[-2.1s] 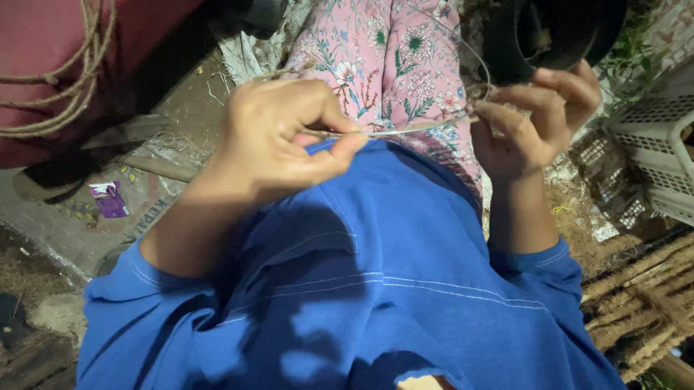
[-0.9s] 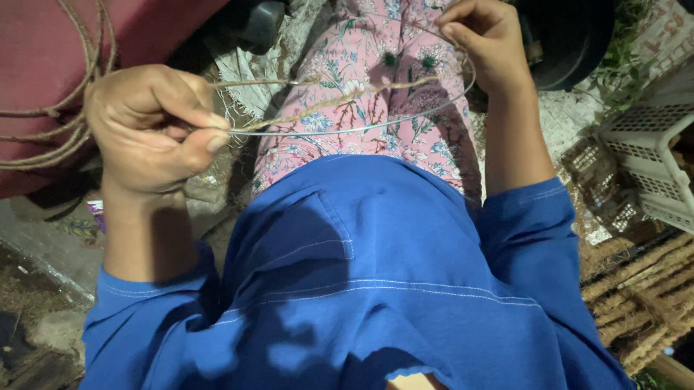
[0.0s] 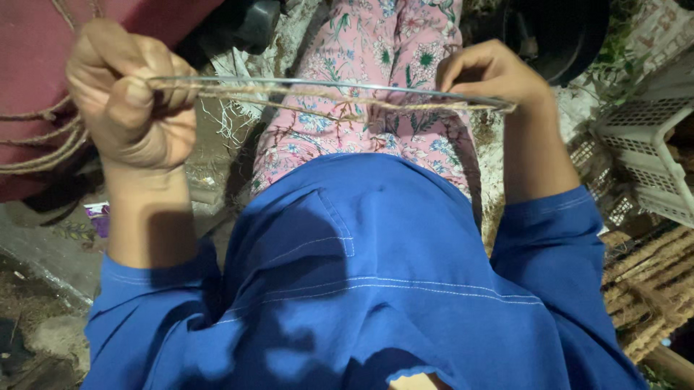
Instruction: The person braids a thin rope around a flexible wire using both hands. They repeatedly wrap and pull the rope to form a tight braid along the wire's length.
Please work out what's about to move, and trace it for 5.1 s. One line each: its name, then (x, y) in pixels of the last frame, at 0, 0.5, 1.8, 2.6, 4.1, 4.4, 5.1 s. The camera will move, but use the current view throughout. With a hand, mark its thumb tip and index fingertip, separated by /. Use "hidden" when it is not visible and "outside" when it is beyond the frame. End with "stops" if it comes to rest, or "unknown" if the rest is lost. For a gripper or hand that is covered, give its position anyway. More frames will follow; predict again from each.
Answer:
thin silver wire: (412, 92) (470, 20) (481, 16) (542, 18) (543, 24) (456, 18) (436, 133)
thin brown jute rope: (358, 101) (334, 57) (176, 1) outside outside (377, 20) (391, 104)
left hand: (137, 85)/(135, 79) (110, 42)/(118, 61) (108, 24)/(122, 55) (86, 36)/(115, 59) (76, 35)/(109, 52) (81, 40)/(87, 1) (345, 125)/(327, 120)
right hand: (440, 97)/(435, 93) (442, 119)/(436, 119) (471, 104)/(476, 99) (478, 117)/(476, 117) (434, 65)/(431, 48) (693, 22)/outside (631, 65)/(617, 56)

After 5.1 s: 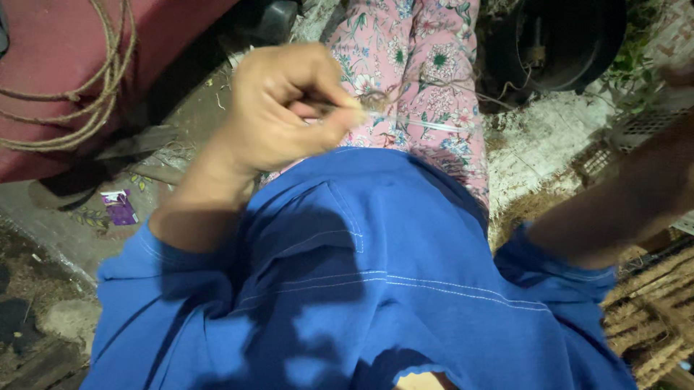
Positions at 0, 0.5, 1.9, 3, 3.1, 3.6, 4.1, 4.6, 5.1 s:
thin silver wire: (445, 127) (551, 90) (423, 171) (433, 165) (436, 162) (431, 153) (439, 135) (438, 103) (441, 110)
thin brown jute rope: (401, 100) (416, 74) (400, 156) (405, 165) (402, 160) (408, 154) (405, 137) (413, 107) (416, 111)
left hand: (355, 116)/(337, 110) (370, 109)/(344, 105) (399, 172)/(380, 164) (403, 165)/(391, 156) (394, 161)/(386, 151) (401, 157)/(395, 153) (391, 143)/(389, 137) (361, 121)/(346, 117) (367, 128)/(353, 121)
right hand: (647, 67)/(633, 59) (628, 24)/(582, 2) (410, 163)/(414, 153) (413, 164)/(425, 169) (413, 162)/(419, 168) (411, 157)/(415, 166) (408, 159)/(401, 143) (448, 133)/(440, 103) (477, 124)/(462, 108)

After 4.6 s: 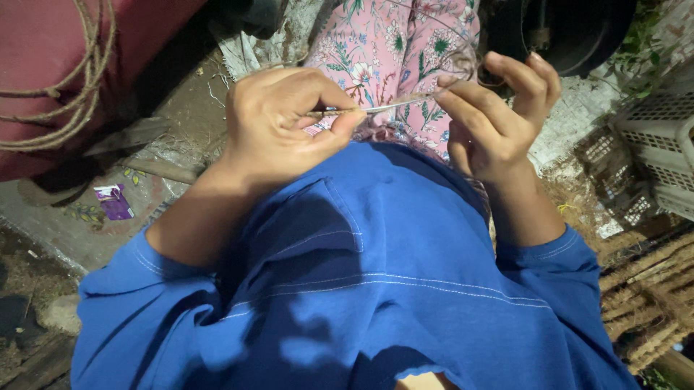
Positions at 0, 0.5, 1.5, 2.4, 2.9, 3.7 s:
thin silver wire: (439, 93) (442, 101) (457, 96) (427, 64) (451, 130) (472, 192)
thin brown jute rope: (412, 97) (415, 101) (414, 98) (393, 74) (424, 130) (454, 200)
left hand: (359, 113)/(342, 110) (365, 120)/(350, 114) (350, 123)/(334, 123) (316, 104)/(303, 105) (331, 152)/(318, 149) (315, 208)/(298, 193)
right hand: (449, 124)/(441, 92) (479, 114)/(463, 96) (466, 71)/(458, 40) (451, 54)/(432, 60) (408, 5)/outside (366, 57)/outside

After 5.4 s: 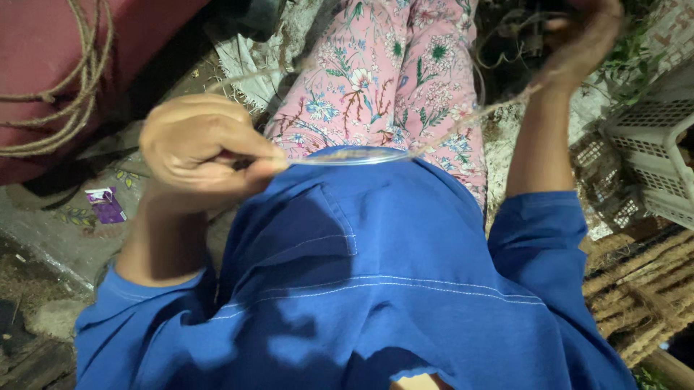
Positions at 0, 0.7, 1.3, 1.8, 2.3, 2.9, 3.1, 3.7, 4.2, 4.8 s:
thin silver wire: (407, 155) (500, 120) (526, 150) (519, 159) (468, 132) (394, 179) (386, 168) (446, 162) (452, 152) (475, 135)
thin brown jute rope: (455, 128) (397, 141) (402, 157) (412, 161) (381, 148) (381, 175) (379, 166) (404, 164) (420, 154) (405, 147)
left hand: (289, 161)/(268, 154) (378, 152)/(364, 147) (387, 166)/(384, 158) (405, 172)/(379, 162) (381, 161)/(339, 163) (382, 179)/(348, 175) (374, 172)/(349, 168) (397, 180)/(384, 163) (403, 165)/(391, 163) (395, 147)/(389, 150)
right hand: outside (436, 152)/(422, 116) (408, 149)/(411, 147) (416, 152)/(423, 143) (419, 188)/(414, 125) (391, 170)/(385, 164) (393, 169)/(400, 163) (413, 162)/(419, 165) (417, 144)/(425, 161) (405, 145)/(408, 155)

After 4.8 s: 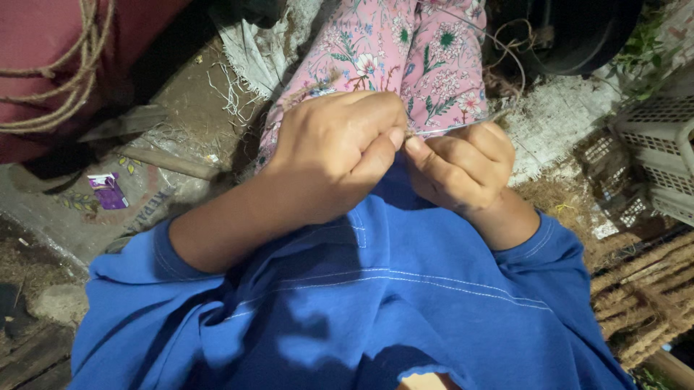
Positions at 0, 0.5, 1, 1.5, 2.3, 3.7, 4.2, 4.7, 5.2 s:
thin silver wire: (483, 121) (481, 109) (476, 73) (478, 72) (406, 151) (454, 106) (404, 133) (402, 134) (398, 127)
thin brown jute rope: (410, 133) (408, 122) (410, 93) (423, 85) (400, 141) (388, 116) (400, 132) (396, 133) (395, 126)
left hand: (400, 132)/(393, 135) (402, 128)/(381, 128) (368, 106)/(340, 112) (366, 111)/(341, 115) (398, 160)/(383, 145) (389, 119)/(374, 117) (384, 133)/(373, 134) (370, 148)/(374, 68) (376, 152)/(377, 115)
right hand: (410, 133)/(413, 142) (419, 124)/(418, 122) (462, 79)/(463, 79) (470, 78)/(494, 21) (407, 142)/(413, 146) (396, 154)/(395, 133) (402, 139)/(417, 138) (410, 135)/(425, 136) (404, 132)/(420, 132)

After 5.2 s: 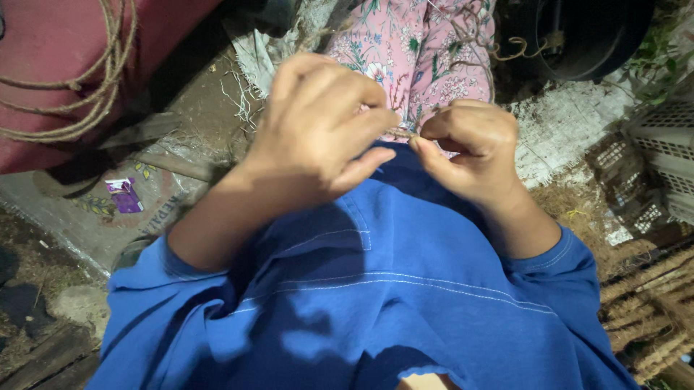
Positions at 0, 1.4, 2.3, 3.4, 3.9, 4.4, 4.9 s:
thin silver wire: (407, 134) (364, 155) (368, 80) (398, 177) (434, 223) (451, 251) (459, 276)
thin brown jute rope: (403, 133) (359, 153) (375, 75) (403, 171) (423, 225) (422, 258) (420, 278)
left hand: (385, 159)/(386, 123) (358, 164)/(350, 148) (270, 114)/(266, 113) (226, 185)/(214, 174) (254, 243)/(241, 227) (242, 263)/(247, 252) (247, 291)/(245, 277)
right hand: (413, 138)/(428, 139) (359, 157)/(382, 150) (460, 38)/outside (434, 3)/(439, 2) (417, 12)/outside (424, 20)/(401, 24) (438, 41)/(424, 55)

